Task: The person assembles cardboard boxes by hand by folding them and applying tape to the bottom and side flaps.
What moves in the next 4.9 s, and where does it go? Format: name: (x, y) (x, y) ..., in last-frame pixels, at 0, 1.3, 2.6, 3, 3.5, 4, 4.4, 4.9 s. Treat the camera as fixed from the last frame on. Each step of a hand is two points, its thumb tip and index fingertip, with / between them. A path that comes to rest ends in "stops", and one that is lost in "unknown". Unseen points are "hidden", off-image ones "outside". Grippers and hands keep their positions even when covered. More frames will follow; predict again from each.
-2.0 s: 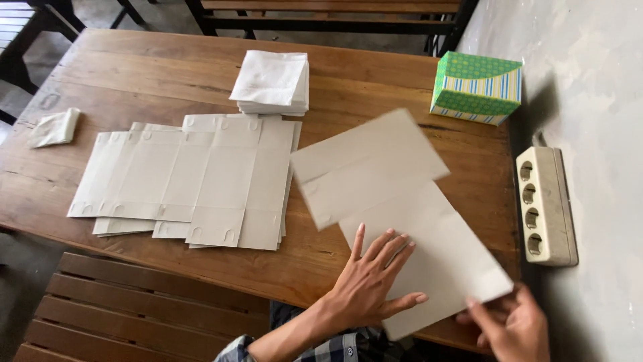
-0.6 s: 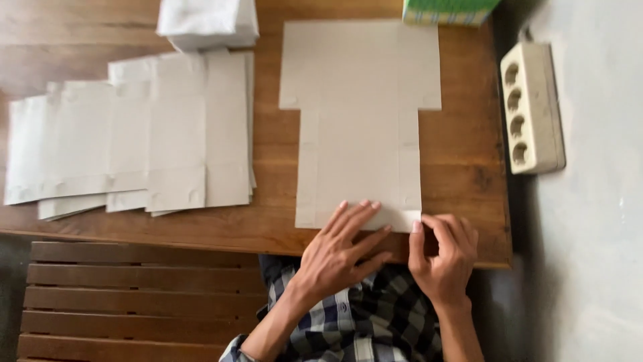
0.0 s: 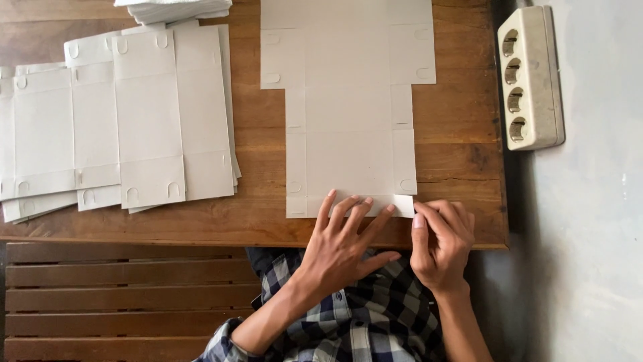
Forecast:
flat cardboard box blank with green patterned side: (349, 101) (357, 100) (355, 100) (355, 97) (365, 98) (358, 101) stops
left hand: (398, 254)/(393, 207) (399, 264)/(388, 203) (406, 254)/(387, 204) (413, 252)/(387, 202) (422, 248)/(399, 205) (413, 247)/(391, 205) stops
right hand: (421, 212)/(409, 209) (405, 221)/(403, 202) (401, 191)/(415, 169) (403, 202)/(414, 169) (414, 201)/(424, 173) (405, 197)/(416, 173) (400, 212)/(409, 176) (402, 193)/(409, 174)

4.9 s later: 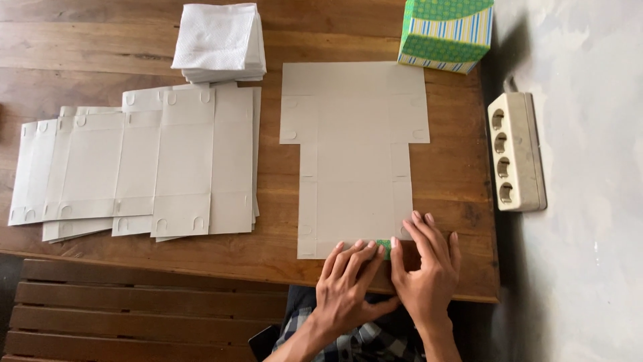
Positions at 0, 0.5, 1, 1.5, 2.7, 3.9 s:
left hand: (401, 291)/(383, 250) (385, 273)/(384, 248) (380, 259)/(376, 257) (385, 252)/(383, 206) (319, 278)/(336, 258) (331, 258)/(333, 219)
right hand: (397, 240)/(403, 223) (397, 253)/(402, 223) (394, 243)/(402, 224) (395, 249)/(403, 211) (355, 250)/(368, 257) (336, 251)/(364, 257)

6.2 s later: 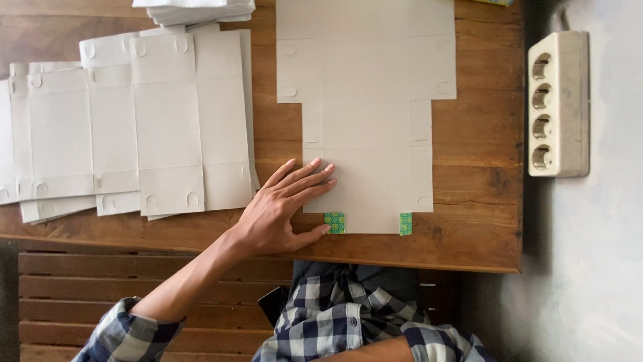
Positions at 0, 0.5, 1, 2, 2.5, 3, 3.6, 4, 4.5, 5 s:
flat cardboard box blank with green patterned side: (367, 114) (367, 115) (370, 115) (366, 113) (370, 107) (363, 101) (366, 103) (369, 103) (368, 104) (374, 103)
left hand: (330, 230)/(334, 188) (330, 230)/(332, 188) (331, 232)/(338, 184) (324, 233)/(336, 184) (310, 214)/(327, 211) (325, 200)/(317, 191) (325, 201)/(314, 194) (323, 195)/(315, 188) (343, 200)/(339, 187) (404, 243)/(391, 193)

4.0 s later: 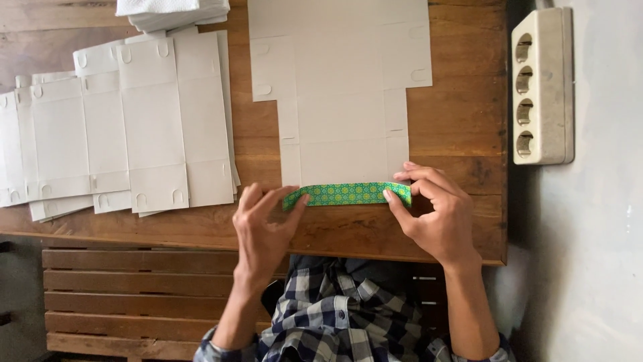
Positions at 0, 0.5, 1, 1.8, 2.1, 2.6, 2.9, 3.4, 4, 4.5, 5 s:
left hand: (302, 199)/(294, 193) (324, 203)/(317, 191) (385, 246)/(367, 197) (387, 249)/(374, 194) (402, 246)/(376, 187) (399, 238)/(380, 182) stops
right hand: (386, 190)/(404, 203) (385, 187)/(403, 194) (378, 215)/(390, 190) (387, 208)/(379, 196) (395, 192)/(399, 185) (396, 190)/(408, 159) (395, 183)/(410, 158) (396, 176)/(415, 150) (395, 182)/(415, 151) (395, 190)/(410, 153) (393, 176)/(412, 150)

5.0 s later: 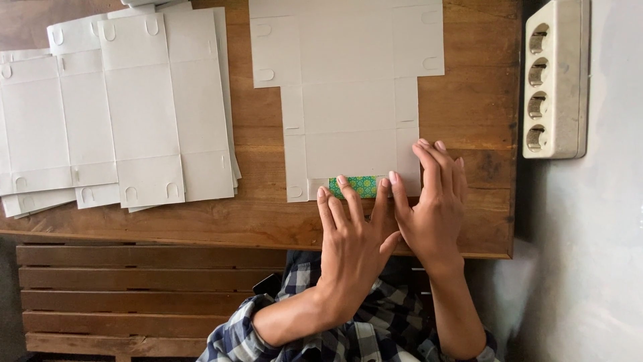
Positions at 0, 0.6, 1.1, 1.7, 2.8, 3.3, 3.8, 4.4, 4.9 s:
left hand: (400, 234)/(384, 177) (401, 235)/(385, 179) (400, 235)/(386, 178) (400, 235)/(385, 178) (311, 221)/(310, 191) (308, 184)/(296, 168) (310, 185)/(295, 162) (307, 185)/(291, 160) (308, 182)/(292, 153)
right hand: (396, 175)/(415, 148) (395, 185)/(412, 151) (396, 189)/(414, 150) (395, 170)/(411, 149) (331, 230)/(327, 195) (329, 230)/(325, 196) (329, 229)/(326, 195) (327, 226)/(325, 192) (326, 222)/(323, 189)

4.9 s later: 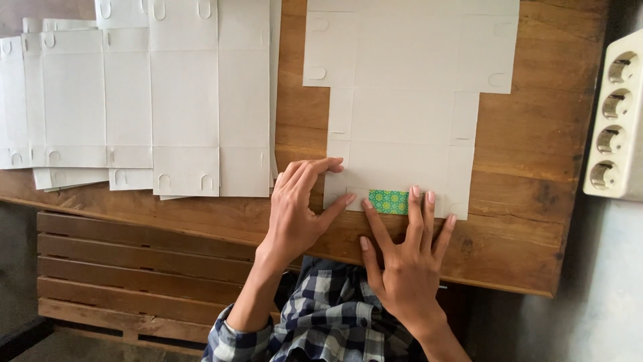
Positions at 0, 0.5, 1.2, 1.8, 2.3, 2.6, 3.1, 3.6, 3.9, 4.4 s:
flat cardboard box blank with green patterned side: (404, 104) (406, 104) (412, 114) (416, 126) (417, 130) (419, 133) (412, 129) (414, 125) (412, 116) (412, 114)
left hand: (352, 195)/(339, 163) (359, 209)/(341, 166) (357, 201)/(344, 169) (355, 209)/(345, 178) (387, 252)/(350, 199) (350, 248)/(362, 229) (333, 232)/(361, 220) (340, 252)/(353, 248) (363, 242)/(352, 238) (367, 232)/(366, 212)
right hand: (364, 238)/(366, 203) (364, 244)/(366, 208) (368, 250)/(372, 216) (369, 260)/(373, 226) (391, 261)/(427, 223) (454, 255)/(478, 219) (474, 234)/(487, 216) (502, 243)/(484, 224) (492, 234)/(479, 220) (483, 227)/(478, 201)

